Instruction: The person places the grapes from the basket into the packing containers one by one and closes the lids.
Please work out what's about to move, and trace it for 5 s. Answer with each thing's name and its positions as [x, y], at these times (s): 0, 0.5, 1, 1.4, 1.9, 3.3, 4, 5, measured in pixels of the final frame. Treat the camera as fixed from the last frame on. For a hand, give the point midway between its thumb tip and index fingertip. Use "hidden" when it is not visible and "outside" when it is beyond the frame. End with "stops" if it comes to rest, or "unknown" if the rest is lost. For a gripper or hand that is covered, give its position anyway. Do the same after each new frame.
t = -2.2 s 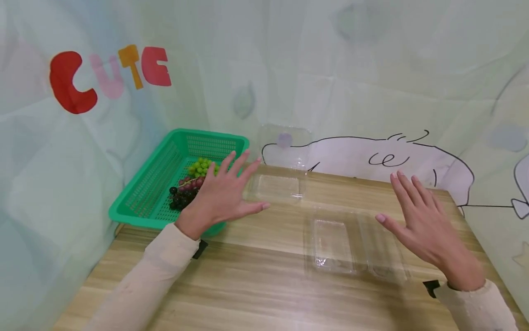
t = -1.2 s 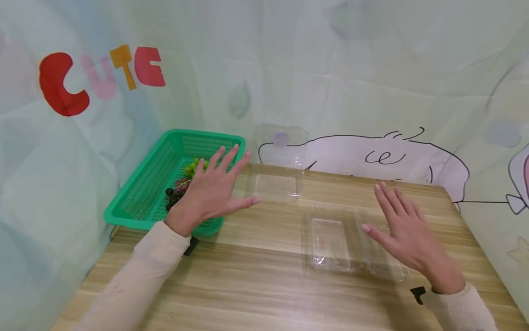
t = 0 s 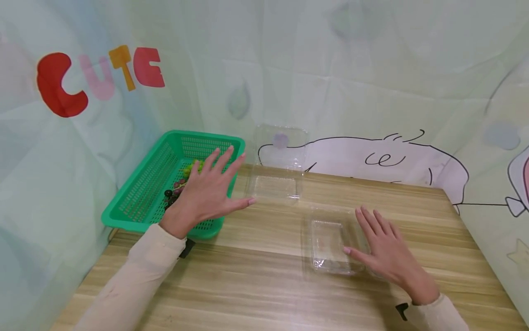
left hand: [240, 176] [237, 178] [232, 176] [226, 175] unknown
right hand: [340, 228] [338, 235] [337, 241] stops

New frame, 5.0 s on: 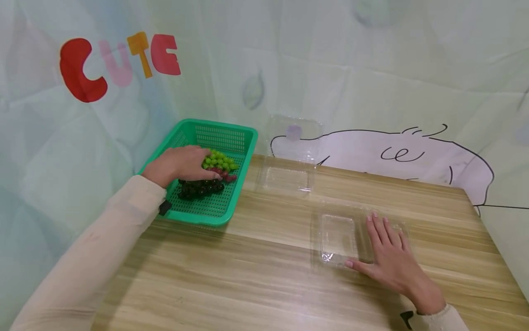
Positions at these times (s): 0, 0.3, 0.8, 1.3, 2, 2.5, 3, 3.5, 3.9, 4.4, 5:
bunch of black grapes: [201, 188] [201, 188] [201, 188] [201, 188] [201, 188] [201, 188] [201, 188] [217, 182] [221, 181] [222, 181] [217, 184]
left hand: [206, 164] [203, 164] [197, 174] [193, 180] [194, 186] [192, 187] [192, 185] [192, 190] [191, 193] [189, 193] [195, 185]

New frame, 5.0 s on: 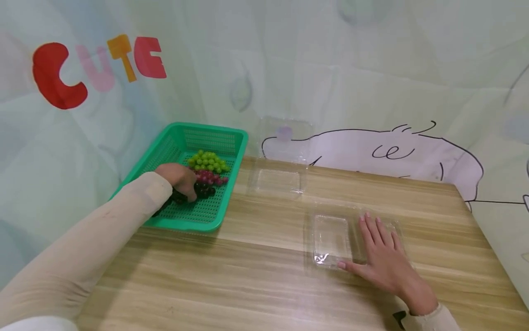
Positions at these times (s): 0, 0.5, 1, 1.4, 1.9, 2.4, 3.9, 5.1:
bunch of black grapes: [194, 192] [190, 192] [188, 189] [187, 185] [188, 182] [192, 181] [196, 177] [204, 174]
left hand: [185, 190] [186, 186] [184, 185] [184, 181] [183, 176] [184, 175] [184, 172] [193, 169]

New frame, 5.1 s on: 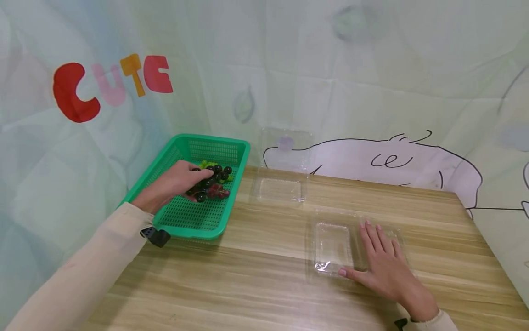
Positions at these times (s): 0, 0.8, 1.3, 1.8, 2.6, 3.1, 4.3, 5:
bunch of black grapes: [208, 181] [220, 181] [226, 184] [232, 187] [245, 197] [253, 205] [274, 213] [285, 216]
left hand: [198, 177] [215, 175] [222, 179] [227, 180] [239, 188] [247, 196] [268, 206] [277, 209]

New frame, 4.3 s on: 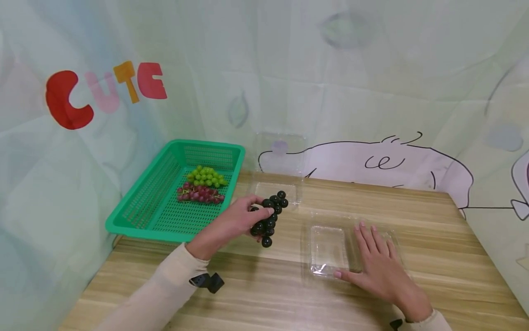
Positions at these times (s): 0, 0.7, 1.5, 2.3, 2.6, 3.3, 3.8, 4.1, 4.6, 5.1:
bunch of black grapes: [269, 216] [280, 219] [286, 220] [297, 220] [302, 220] [313, 222] [319, 225] [325, 228] [330, 232] [334, 235]
left hand: [262, 209] [272, 212] [279, 214] [290, 212] [294, 212] [305, 214] [310, 216] [315, 219] [321, 223] [324, 226]

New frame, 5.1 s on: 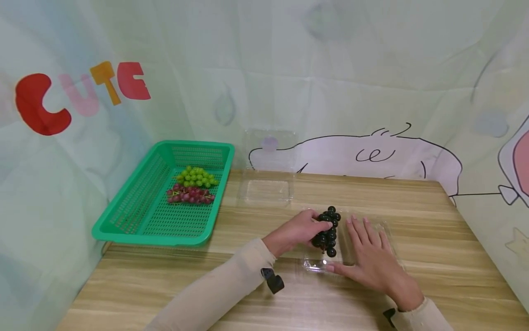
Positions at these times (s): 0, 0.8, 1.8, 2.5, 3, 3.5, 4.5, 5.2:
bunch of black grapes: [327, 230] [332, 232] [336, 237] stops
left hand: [317, 222] [322, 226] [326, 233] stops

